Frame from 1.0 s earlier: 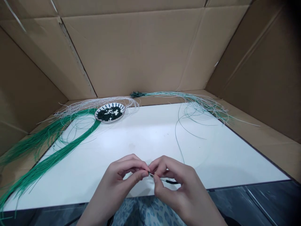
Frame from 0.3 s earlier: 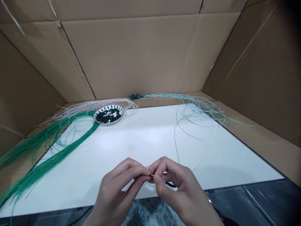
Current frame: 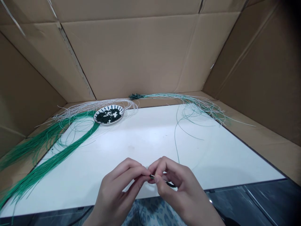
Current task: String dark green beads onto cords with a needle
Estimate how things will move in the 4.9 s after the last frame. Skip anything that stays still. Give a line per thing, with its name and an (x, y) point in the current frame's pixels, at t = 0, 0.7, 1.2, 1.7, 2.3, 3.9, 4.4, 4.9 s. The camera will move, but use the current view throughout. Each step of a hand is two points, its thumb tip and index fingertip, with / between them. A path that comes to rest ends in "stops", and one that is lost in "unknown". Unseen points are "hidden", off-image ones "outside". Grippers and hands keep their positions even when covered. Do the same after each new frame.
dark green bead: (151, 176) (150, 174) (150, 171) (143, 168) (146, 175) hidden hidden hidden
left hand: (141, 176)/(151, 179) (141, 175)/(152, 177) (147, 171)/(151, 178) (146, 169)/(147, 181) (147, 171)/(145, 173) outside (37, 147)/(38, 145) (113, 113)/(112, 110)
right hand: (150, 178)/(159, 185) (150, 172)/(150, 183) (150, 170)/(150, 181) (152, 175)/(153, 178) (147, 177)/(154, 186) unknown

